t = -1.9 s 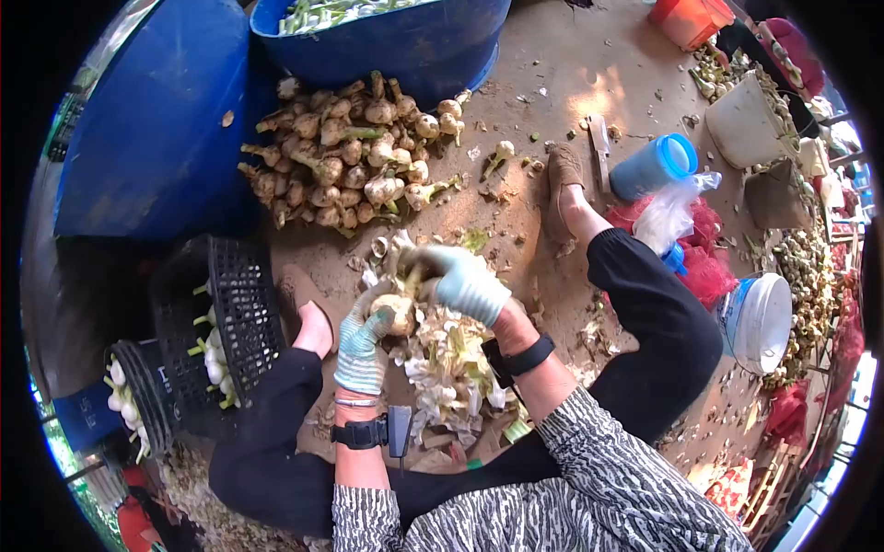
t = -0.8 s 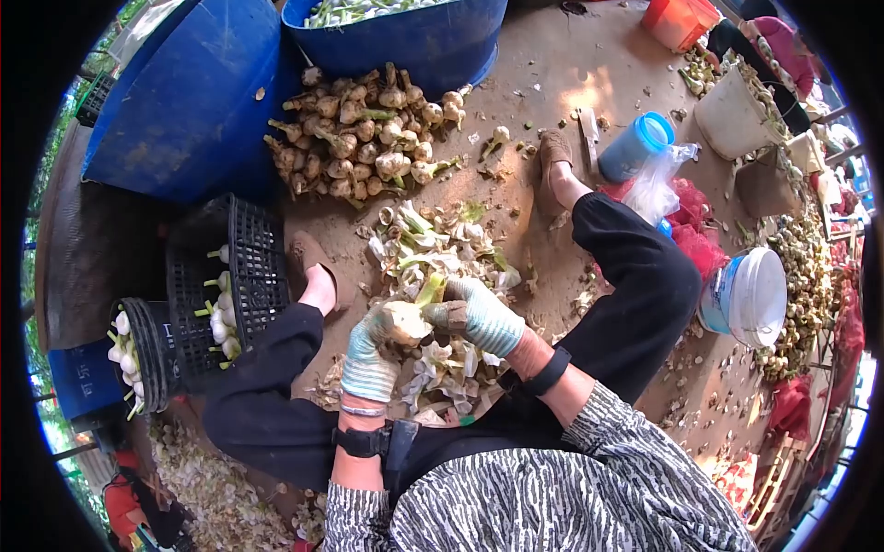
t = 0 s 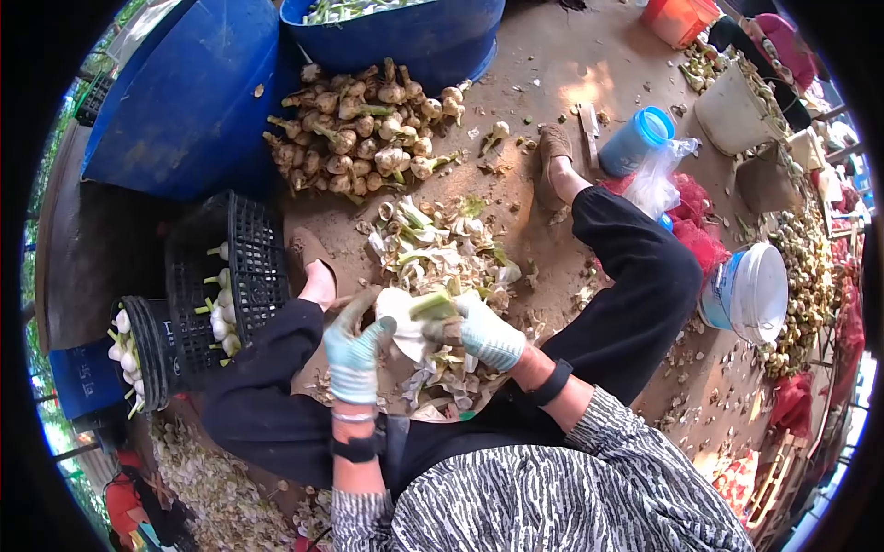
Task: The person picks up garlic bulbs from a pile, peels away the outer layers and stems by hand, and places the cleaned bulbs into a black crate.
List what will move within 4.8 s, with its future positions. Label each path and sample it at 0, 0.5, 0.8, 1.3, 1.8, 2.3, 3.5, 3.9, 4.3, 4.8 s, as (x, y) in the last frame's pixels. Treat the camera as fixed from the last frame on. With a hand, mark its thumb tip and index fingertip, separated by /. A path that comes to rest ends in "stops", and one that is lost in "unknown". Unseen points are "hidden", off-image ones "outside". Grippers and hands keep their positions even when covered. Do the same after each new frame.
garlic bulb with short green stem: (396, 310) (394, 324) (405, 333) (388, 307) (348, 301) (395, 299) (351, 298) (359, 297) (360, 278) (316, 273)
left hand: (396, 318)/(361, 290) (395, 333)/(387, 300) (393, 339)/(402, 311) (381, 294)/(383, 285) (318, 292)/(337, 283) (386, 289)/(382, 285) (308, 276)/(339, 269) (328, 275)/(355, 277) (332, 264)/(359, 259) (287, 266)/(303, 253)
right hand: (429, 334)/(415, 323) (430, 351)/(413, 340) (445, 356)/(430, 347) (416, 334)/(409, 329) (509, 300)/(494, 293) (419, 312)/(425, 299) (419, 335)/(413, 330) (397, 345)/(390, 338) (397, 287)/(401, 272) (405, 234)/(406, 237)

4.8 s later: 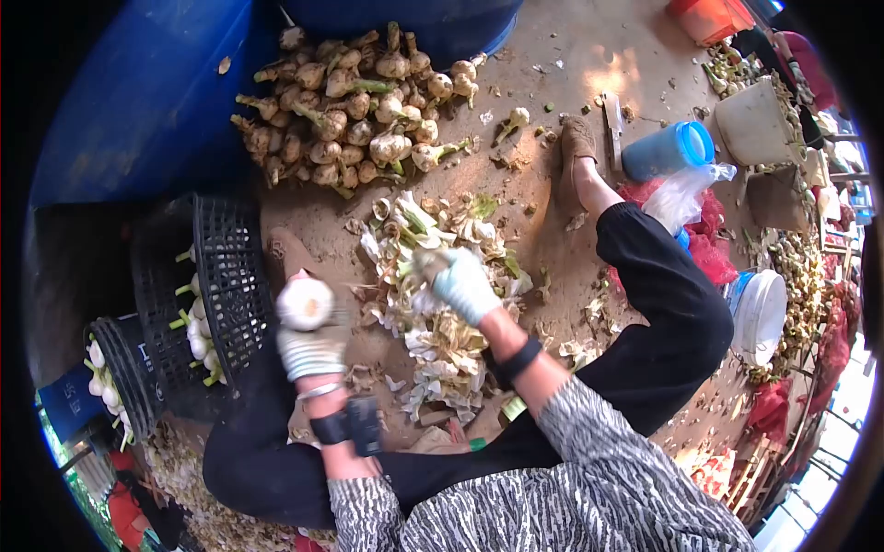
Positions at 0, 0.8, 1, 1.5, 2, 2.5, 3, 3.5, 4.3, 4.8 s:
garlic bulb with long green stem: (425, 156) (429, 261) (453, 298) (461, 365) (455, 371) (441, 398) (426, 389) (444, 398) (410, 366) (332, 337)
left hand: (269, 297)/(288, 280) (429, 251)/(420, 235) (462, 305)/(442, 258) (483, 387)/(461, 319) (421, 366)/(438, 347) (406, 390)/(439, 366) (411, 392)/(424, 361) (415, 378)/(435, 357) (377, 352)/(408, 343) (287, 327)/(309, 310)
right hand: (418, 263)/(416, 263) (439, 273)/(440, 236) (478, 276)/(467, 267) (479, 336)/(476, 313) (497, 374)/(490, 367) (486, 399)/(470, 374) (475, 401)/(462, 376) (491, 397)/(480, 373) (512, 338)/(506, 329) (516, 408)/(508, 383)

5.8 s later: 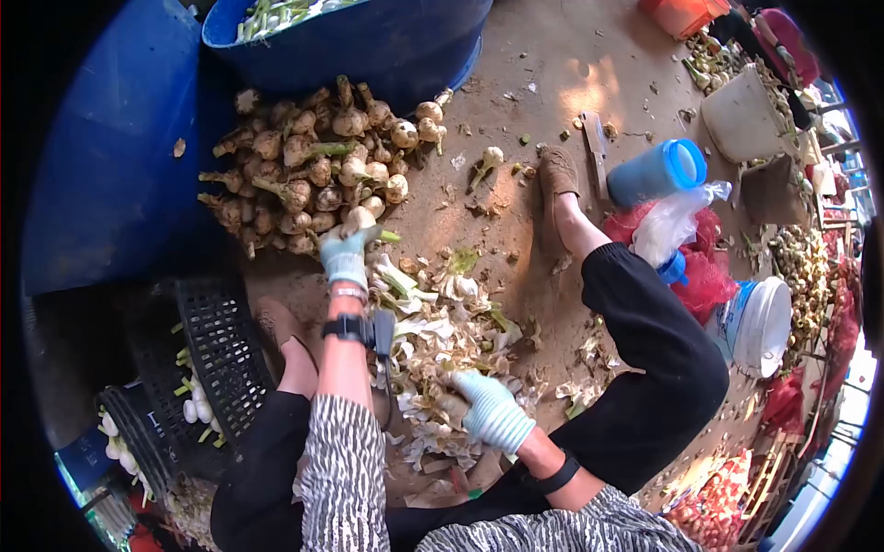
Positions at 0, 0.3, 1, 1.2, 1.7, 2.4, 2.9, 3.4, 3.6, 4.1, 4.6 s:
large garlic bulb with green stem: (359, 224) (420, 358) (451, 440) (445, 468) (436, 467) (412, 479) (373, 470) (342, 457) (367, 448) (376, 445) (351, 407)
left hand: (378, 229)/(357, 226) (442, 403)/(407, 323) (479, 461)/(429, 418) (410, 476)/(457, 446) (463, 499)/(417, 445) (381, 471)/(395, 440) (332, 469)/(363, 453) (296, 445)/(335, 433) (315, 411)/(361, 417) (335, 414)/(365, 412) (311, 410)/(338, 393)
right hand: (451, 401)/(447, 384) (471, 380)/(455, 367) (488, 431)/(472, 419) (488, 455)/(471, 434) (465, 452)/(453, 432) (479, 487)/(462, 474) (486, 439)/(471, 432) (440, 480)/(430, 452) (407, 462)/(411, 449) (418, 458)/(417, 443) (443, 468)/(437, 455)

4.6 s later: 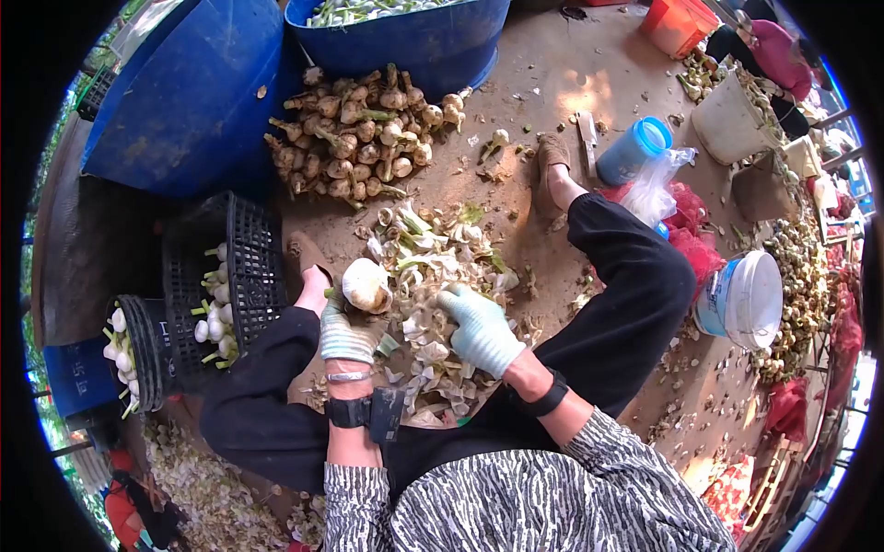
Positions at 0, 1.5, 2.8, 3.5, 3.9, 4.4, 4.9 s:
large garlic bulb with green stem: (365, 284) (208, 246) hidden hidden hidden hidden hidden
garlic bulb with thick stem: hidden (330, 181) (423, 333) (420, 339) (406, 340) (400, 358) (401, 349)
left hand: (330, 279)/(356, 272) (334, 169)/(331, 176) (453, 347)/(418, 309) (427, 345)/(412, 309) (383, 336)/(407, 327) (407, 372)/(399, 344) (404, 367)/(389, 320)
right hand: (436, 329)/(432, 313) (416, 312)/(425, 311) (436, 308)/(429, 302) (447, 320)/(445, 322) (451, 332)/(441, 325) (443, 357)/(435, 347) (453, 334)/(444, 325)

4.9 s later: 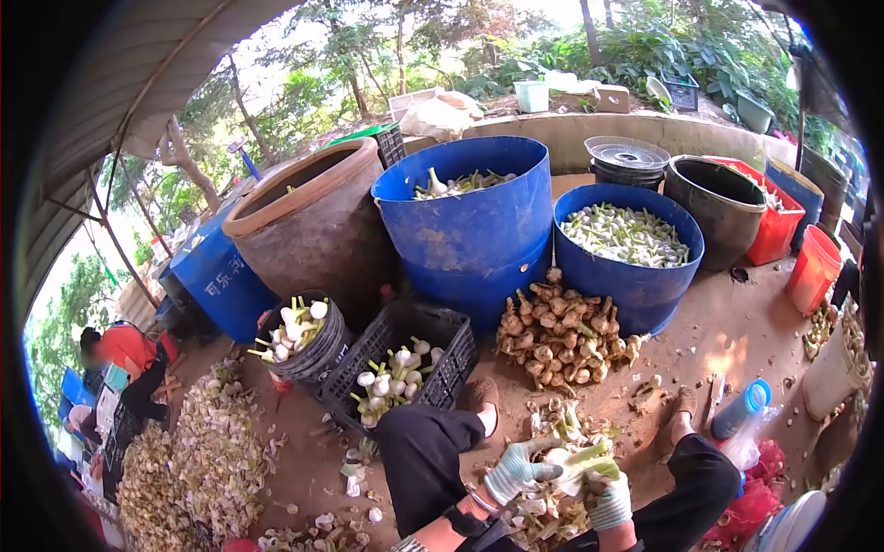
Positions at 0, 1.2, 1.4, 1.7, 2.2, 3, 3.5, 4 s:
garlic bulb with thick stem: (558, 465) (540, 462) (545, 464) (537, 465) (531, 445) (539, 438) (540, 442) (438, 383)
left hand: (560, 471)/(562, 447) (543, 436)/(540, 439) (545, 438)/(544, 441) (530, 435)/(540, 445) (520, 419)/(531, 429) (518, 412)/(534, 428) (524, 412)/(532, 422) (435, 356)/(437, 363)
right hand: (590, 471)/(587, 465) (556, 468)/(557, 459) (560, 473)/(558, 464) (553, 482)/(551, 479) (562, 494)/(561, 485) (555, 469)/(551, 470) (550, 463)/(552, 467) (560, 478)/(561, 480)

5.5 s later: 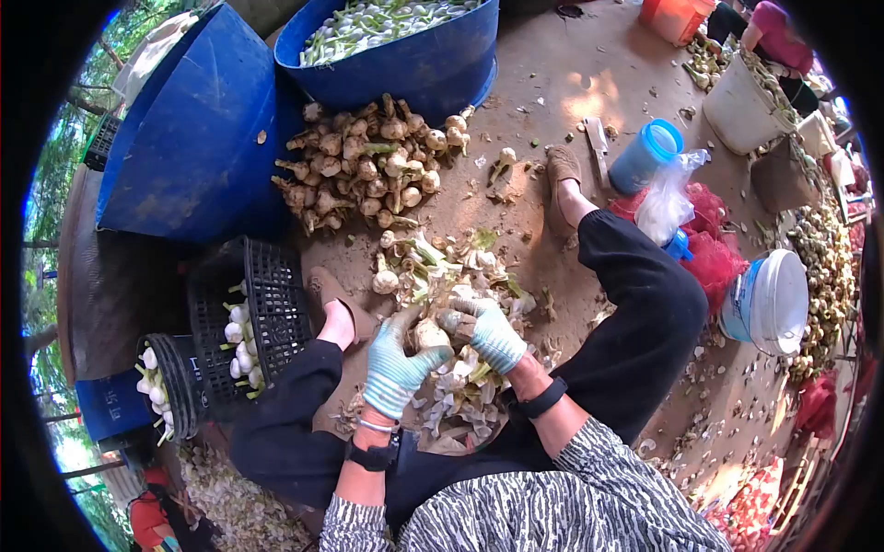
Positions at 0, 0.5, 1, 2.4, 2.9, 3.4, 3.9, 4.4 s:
garlic bulb with slender green stem: (430, 335) (428, 352) (414, 361) (393, 356) (335, 333) (381, 364) (405, 394) (385, 382)
left hand: (447, 352)/(419, 310) (449, 366)/(418, 330) (370, 337)/(420, 345) (380, 339)/(397, 337) (305, 325)/(321, 315) (345, 333)/(380, 336) (383, 357)/(412, 363) (352, 361)/(379, 360)
right hand: (442, 316)/(435, 313) (440, 331)/(438, 337) (438, 346)/(435, 343) (444, 360)/(437, 356) (480, 371)/(460, 359) (434, 360)/(437, 322) (472, 295)/(464, 292) (422, 358)/(417, 353)

